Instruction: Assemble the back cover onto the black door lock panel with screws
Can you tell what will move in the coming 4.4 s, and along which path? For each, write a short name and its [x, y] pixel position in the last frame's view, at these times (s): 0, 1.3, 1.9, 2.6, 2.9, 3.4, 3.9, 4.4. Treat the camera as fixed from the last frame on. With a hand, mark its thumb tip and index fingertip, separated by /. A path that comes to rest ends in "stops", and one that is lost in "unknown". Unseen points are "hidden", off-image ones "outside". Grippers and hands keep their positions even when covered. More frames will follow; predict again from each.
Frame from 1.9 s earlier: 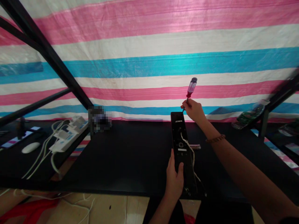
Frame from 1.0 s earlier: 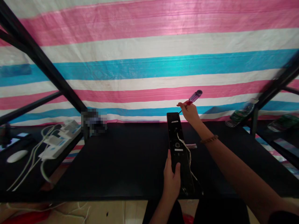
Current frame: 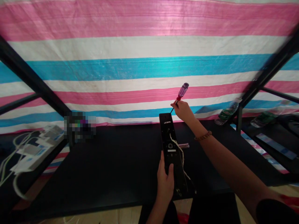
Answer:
left hand: [170, 162]/[163, 151] [171, 164]/[163, 152] [170, 164]/[163, 152] [139, 149]/[136, 142] [93, 132]/[86, 130] [124, 129]/[122, 126] [170, 163]/[162, 152] unknown
right hand: [171, 105]/[173, 109] [172, 101]/[171, 103] [172, 100]/[171, 101] [173, 102]/[172, 104] [173, 103]/[172, 105] [171, 104]/[173, 104] [172, 102]/[173, 104] [173, 101]/[171, 100]

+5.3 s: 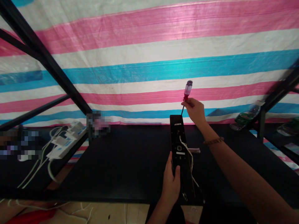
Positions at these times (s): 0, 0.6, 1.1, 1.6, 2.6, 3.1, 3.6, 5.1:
screwdriver with purple and red handle: [186, 97] [187, 97] [190, 100] [184, 101] [202, 100] [201, 100] [209, 103] [208, 152]
left hand: [178, 165]/[172, 153] [177, 165]/[171, 153] [177, 165]/[171, 153] [177, 165]/[171, 153] [177, 163]/[171, 152] [177, 163]/[171, 152] [175, 162]/[170, 152] [157, 156]/[156, 152]
right hand: [183, 102]/[182, 101] [183, 102]/[182, 101] [188, 104]/[184, 103] [180, 104]/[179, 105] [196, 103]/[195, 104] [195, 104]/[193, 105] [200, 106]/[198, 107] [207, 151]/[206, 149]

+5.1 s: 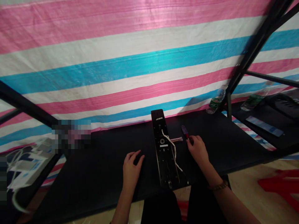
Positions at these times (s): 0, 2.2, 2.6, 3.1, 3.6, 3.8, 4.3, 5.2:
black lock back cover: [164, 147] [220, 148] [209, 145] [205, 143] [204, 147] stops
small brass metal plate: hidden [163, 148] [162, 147] [143, 156] [131, 169] [128, 173] stops
left hand: [143, 155]/[141, 152] [163, 153]/[161, 143] [163, 146]/[163, 140] [139, 154]/[140, 150] [130, 166]/[128, 162] [148, 163]/[148, 158] [157, 152]/[156, 146] [154, 124]/[156, 124]
right hand: [187, 139]/[187, 137] [214, 125]/[209, 123] [202, 126]/[200, 125] [198, 125]/[198, 123] [191, 123]/[187, 122] [168, 142]/[165, 137] [179, 141]/[176, 138] [158, 134]/[156, 135]

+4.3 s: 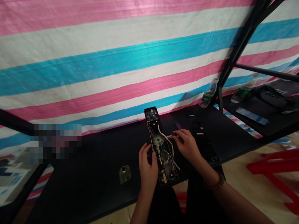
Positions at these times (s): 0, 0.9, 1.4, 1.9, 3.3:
white connector cable: [171, 143] hidden hidden [175, 153] [182, 138]
left hand: [152, 151]/[151, 144] [148, 122]/[150, 122] [150, 141]/[139, 133] [163, 158]/[155, 148] [162, 156]/[153, 147]
right hand: [174, 137]/[171, 134] [153, 132]/[151, 133] [146, 128]/[145, 129] [159, 129]/[156, 122] [170, 110]/[169, 111]

